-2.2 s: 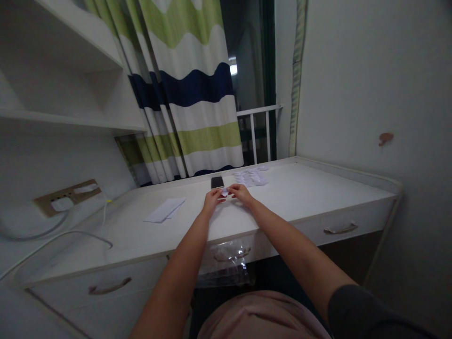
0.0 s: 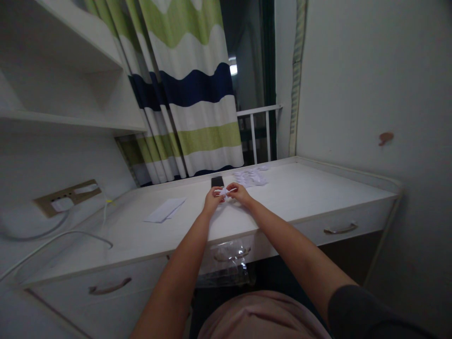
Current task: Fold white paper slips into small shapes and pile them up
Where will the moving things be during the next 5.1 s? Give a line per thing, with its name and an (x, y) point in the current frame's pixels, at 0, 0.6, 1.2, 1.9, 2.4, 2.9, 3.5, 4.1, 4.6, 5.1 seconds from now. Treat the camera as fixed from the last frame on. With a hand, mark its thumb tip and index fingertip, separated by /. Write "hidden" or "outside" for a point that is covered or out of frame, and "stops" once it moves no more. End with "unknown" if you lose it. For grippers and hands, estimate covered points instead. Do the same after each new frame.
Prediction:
left hand: (227, 196)/(222, 190) (229, 197)/(224, 192) (228, 198)/(226, 192) (225, 196)/(225, 189) (224, 196)/(224, 190) (224, 194)/(224, 188) (225, 192)/(227, 191) (226, 193)/(225, 195) (227, 193)/(225, 195) (221, 188)/(221, 191)

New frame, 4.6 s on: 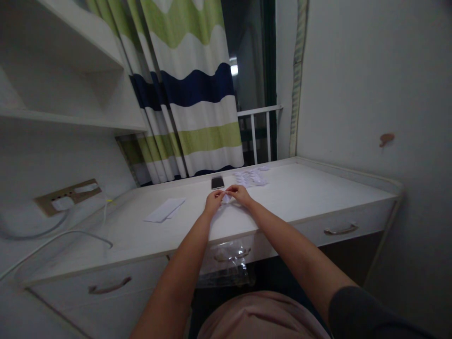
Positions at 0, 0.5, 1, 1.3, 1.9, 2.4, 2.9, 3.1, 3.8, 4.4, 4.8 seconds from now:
left hand: (227, 193)/(226, 195) (221, 189)/(222, 191) (214, 187)/(217, 187) (214, 187)/(215, 187) (225, 190)/(221, 187) (224, 192)/(221, 188) (225, 193)/(222, 189) (225, 192)/(223, 189) (225, 192)/(224, 191) (225, 191)/(223, 191) (222, 189)/(221, 190)
right hand: (226, 193)/(225, 193) (229, 188)/(230, 189) (230, 185)/(233, 186) (233, 186)/(234, 185) (233, 186)/(234, 186) (230, 189)/(231, 186) (226, 193)/(226, 190) stops

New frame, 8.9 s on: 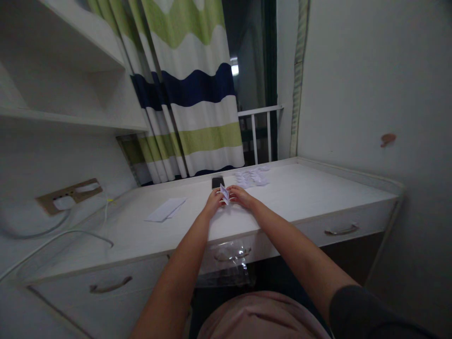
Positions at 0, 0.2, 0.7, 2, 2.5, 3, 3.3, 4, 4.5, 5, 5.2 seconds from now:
small white folded paper shape: (225, 194) (225, 195) (225, 193) (226, 187) (225, 189) (224, 192) (224, 192) (225, 191) (229, 187) (236, 174) (242, 168)
left hand: (226, 194)/(224, 191) (225, 196)/(224, 191) (224, 194)/(224, 190) (226, 191)/(223, 189) (221, 190)/(220, 190) (219, 195)/(220, 195) (218, 194)/(219, 194) (217, 193)/(218, 192) (223, 187)/(222, 186) (230, 173)/(228, 172) (234, 166)/(234, 165)
right hand: (228, 193)/(227, 191) (228, 194)/(226, 191) (229, 191)/(228, 189) (232, 187)/(231, 187) (229, 191)/(232, 188) (230, 186)/(232, 187) (230, 188)/(231, 188) (230, 190)/(231, 188) (234, 183)/(235, 183) (243, 169)/(242, 169) (248, 164)/(248, 164)

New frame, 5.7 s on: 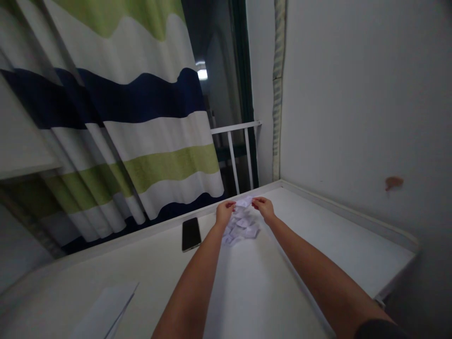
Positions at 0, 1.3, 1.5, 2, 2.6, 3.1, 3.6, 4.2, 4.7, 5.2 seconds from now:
small white folded paper shape: (244, 202) (253, 202) stops
left hand: (235, 206)/(237, 204) (246, 204)/(248, 202) (246, 202)/(248, 201) (243, 197)/(244, 203) (211, 228)/(213, 238) (166, 279)/(162, 296) (119, 313)/(126, 309) (103, 333)/(105, 328) (89, 338)/(93, 335) outside/(74, 338)
right hand: (252, 200)/(252, 201) (260, 200)/(260, 199) (261, 198)/(261, 198) (257, 192)/(256, 199) (231, 224)/(231, 236) (208, 270)/(218, 278) (208, 278)/(209, 277) (207, 280)/(208, 281) stops

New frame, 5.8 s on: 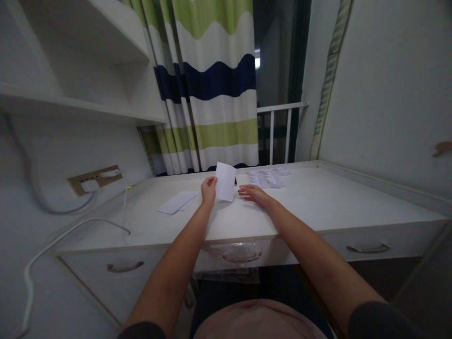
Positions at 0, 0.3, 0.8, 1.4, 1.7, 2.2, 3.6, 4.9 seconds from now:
white paper slip: (225, 182) (234, 187) (237, 187) (234, 192) (234, 193) (236, 189) (238, 194) (238, 193)
left hand: (215, 179)/(216, 179) (223, 185)/(223, 185) (228, 189)/(226, 188) (225, 191)/(227, 188) (224, 186)/(227, 187) (236, 192)/(233, 191) (236, 193)/(233, 195) (234, 192)/(232, 196)

